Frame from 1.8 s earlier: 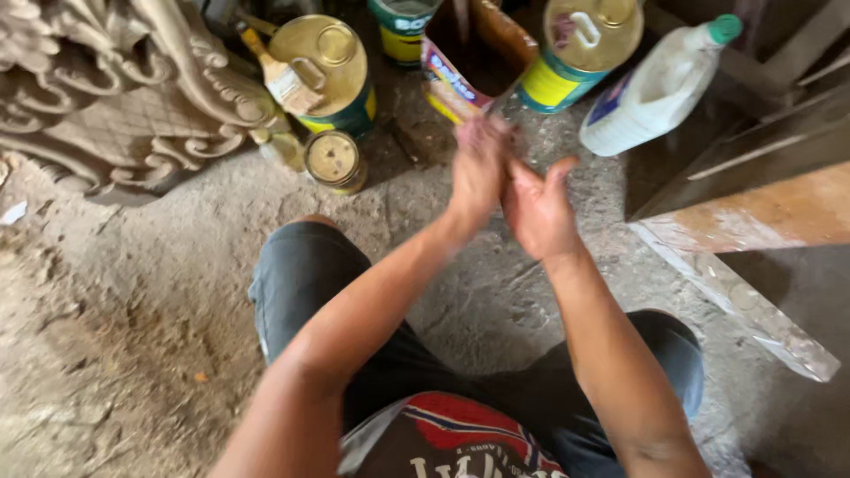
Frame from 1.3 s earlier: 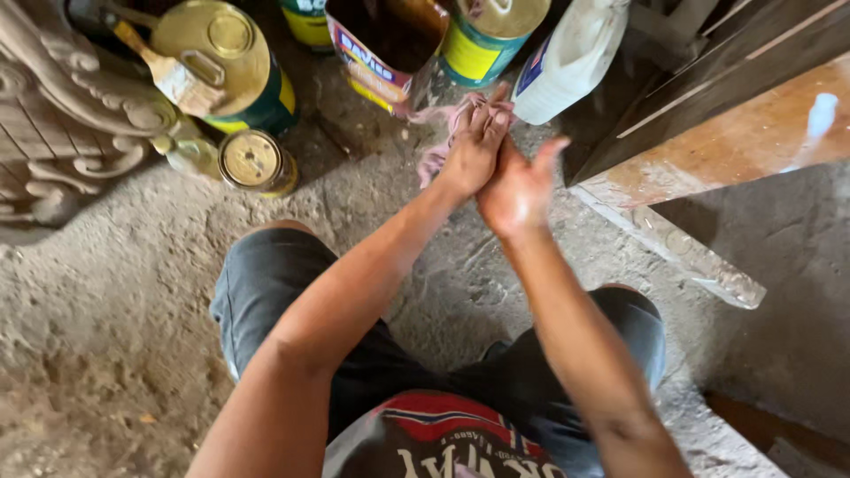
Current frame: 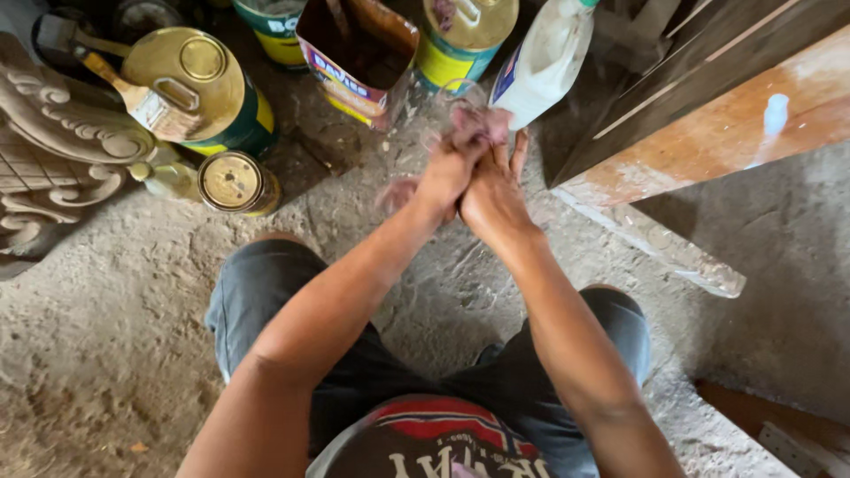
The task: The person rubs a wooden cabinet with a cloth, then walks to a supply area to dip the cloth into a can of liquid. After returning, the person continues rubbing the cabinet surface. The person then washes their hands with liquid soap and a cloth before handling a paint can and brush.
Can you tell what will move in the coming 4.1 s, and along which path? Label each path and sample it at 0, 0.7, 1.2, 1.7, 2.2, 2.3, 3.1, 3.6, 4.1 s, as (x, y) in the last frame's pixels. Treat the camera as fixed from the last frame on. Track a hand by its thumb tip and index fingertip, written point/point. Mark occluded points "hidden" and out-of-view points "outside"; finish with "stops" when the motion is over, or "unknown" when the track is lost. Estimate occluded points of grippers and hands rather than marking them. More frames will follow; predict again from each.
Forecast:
pink cloth: (475, 129) (465, 162) (454, 131) (476, 192) (547, 139) (490, 127) (460, 140) (482, 155) (469, 144)
left hand: (482, 129)/(488, 119) (440, 126)/(468, 124) (362, 101)/(423, 75) (326, 93)/(396, 39) (426, 118)/(507, 124) (438, 115)/(517, 154) (456, 122)/(488, 118) (475, 118)/(504, 116) (453, 109)/(483, 106)
right hand: (450, 200)/(449, 140) (469, 138)/(466, 129) (456, 154)/(456, 141) (490, 164)/(473, 164) (574, 124)/(562, 131) (501, 154)/(505, 152) (501, 176)/(520, 115) (476, 213)/(479, 203) (647, 170)/(560, 89)

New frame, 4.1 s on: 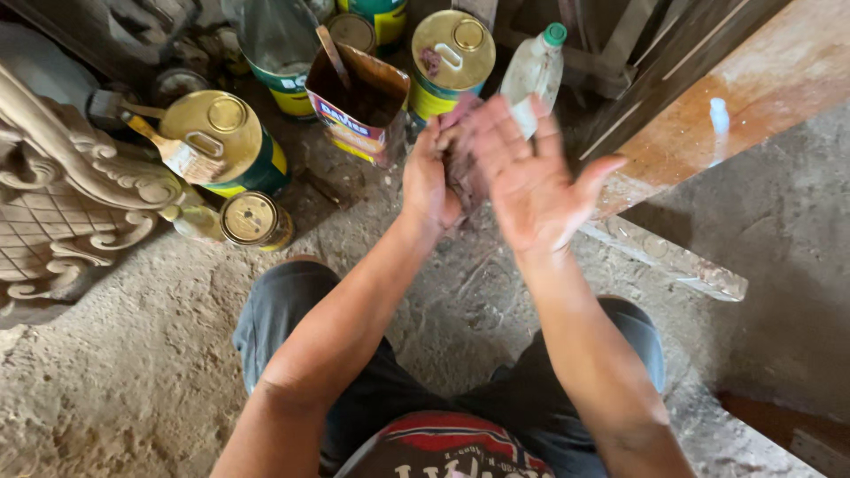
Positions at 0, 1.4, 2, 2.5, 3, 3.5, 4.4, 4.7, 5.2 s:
pink cloth: (461, 157) outside hidden (236, 107) (161, 158) outside (176, 129) (152, 131) outside
small purple rag wad: (430, 61) (430, 61) (430, 61) (430, 61) (430, 61) (430, 61) (437, 54) (469, 64) (476, 98)
left hand: (444, 128)/(471, 124) (484, 153)/(495, 145) (485, 160)/(492, 165) (428, 133)/(442, 135) (366, 112)/(378, 117) outside (226, 150)/(166, 111) (224, 148)/(181, 115) (147, 68)/(122, 48)
right hand: (619, 165)/(534, 101) (566, 157)/(476, 150) (501, 149)/(489, 118) (505, 160)/(509, 149) (429, 180)/(436, 160) (398, 192)/(392, 176) (431, 51)/(436, 42) (463, 64)/(470, 58) (479, 102)/(478, 94)

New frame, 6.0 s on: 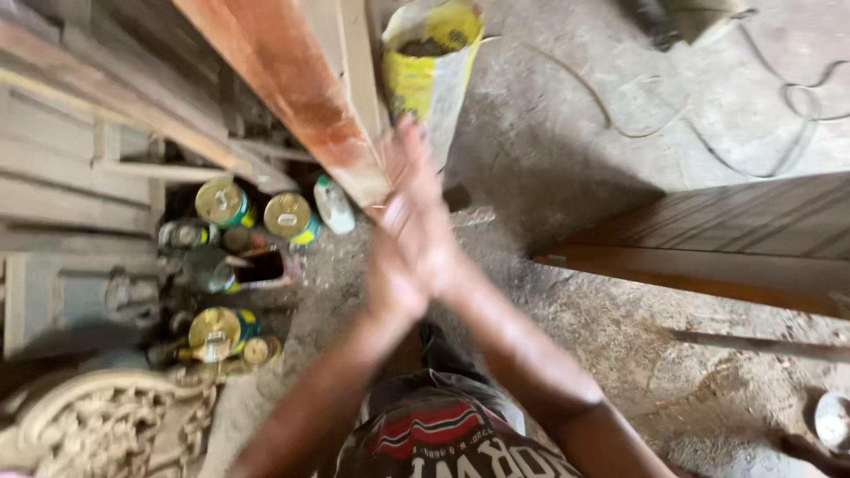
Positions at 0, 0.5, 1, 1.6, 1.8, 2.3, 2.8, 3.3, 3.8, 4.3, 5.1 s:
small purple rag wad: hidden hidden hidden hidden (512, 116) (417, 273) (347, 272) hidden hidden hidden hidden
left hand: (376, 185)/(396, 136) (391, 148)/(454, 113) (491, 72)/(559, 79) (467, 70)/(542, 73) (454, 130)/(492, 128) (414, 282)/(408, 283) (369, 282)/(348, 280) (518, 170)/(515, 167) (562, 77)/(559, 74) outside (470, 32)/(459, 47)
right hand: (371, 211)/(393, 139) (409, 200)/(433, 156) (547, 81)/(562, 37) (535, 90)/(530, 69) (514, 105)/(507, 91) (413, 260)/(419, 257) (453, 240)/(450, 228) (569, 149)/(569, 140) (631, 63)/(633, 59) outside (422, 60)/(410, 57)

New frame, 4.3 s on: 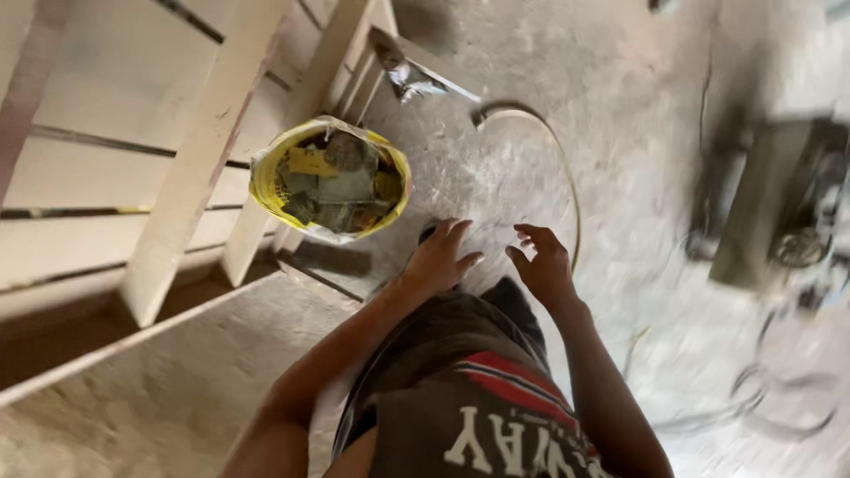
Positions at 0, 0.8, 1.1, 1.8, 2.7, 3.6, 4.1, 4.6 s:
metal spray gun with cup: (409, 80) (409, 80) (412, 94) (448, 339) (244, 424) (31, 389) (18, 343) outside
round metal spray cup lid: hidden hidden hidden (451, 281) (259, 390) (163, 221) (148, 198) (147, 198)
left hand: (478, 258)/(465, 223) (450, 151)/(431, 154) (456, 191)/(438, 195) (463, 332)/(448, 330) (266, 418)/(259, 412) (55, 392)/(53, 383) (43, 348)/(42, 340) outside
right hand: (509, 255)/(518, 231) (427, 98)/(418, 84) (427, 105)/(425, 102) (480, 345)/(469, 342) (241, 440)/(187, 437) (112, 256)/(95, 231) (101, 245)/(91, 230) outside

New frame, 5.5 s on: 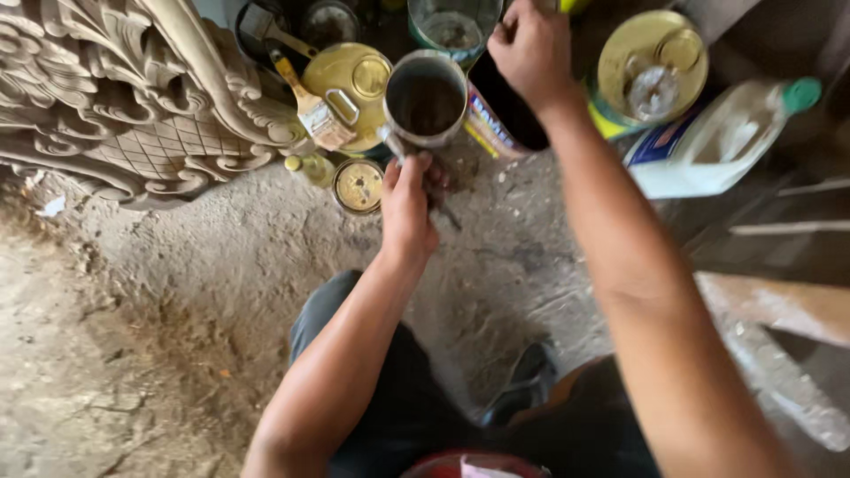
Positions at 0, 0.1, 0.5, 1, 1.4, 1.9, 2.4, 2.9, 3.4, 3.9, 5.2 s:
metal spray gun with cup: (418, 117) (417, 117) (423, 107) (429, 114) (434, 114) (429, 104) (439, 112) (484, 132) (502, 145) (513, 148) (525, 149)
open rectangular Davies can: (502, 117) (502, 117) (502, 117) (502, 117) (502, 117) (532, 87) (565, 150) (645, 188) (670, 189) (719, 186) (750, 183)
wooden stirring stick: (515, 29) (524, 52) (544, 81) (560, 114) (579, 118) (521, 139) (598, 159) (698, 198) (723, 170) (777, 151) (822, 143)
left hand: (421, 158)/(422, 164) (419, 155)/(420, 162) (420, 153)/(421, 155) (420, 157)/(423, 159) (424, 155)/(427, 161) (423, 148)/(424, 157) (428, 150)/(432, 157) (466, 169)/(464, 173) (478, 173)/(467, 167) (485, 177)/(475, 170) (498, 178)/(487, 174)
right hand: (498, 24)/(512, 22) (507, 51)/(518, 49) (538, 92)/(545, 82) (551, 111)/(555, 106) (550, 115)/(561, 107) (503, 140)/(516, 124) (568, 169)/(580, 155) (659, 218)/(667, 194) (686, 213)/(694, 187) (734, 197)/(737, 174) (774, 198)/(775, 178)

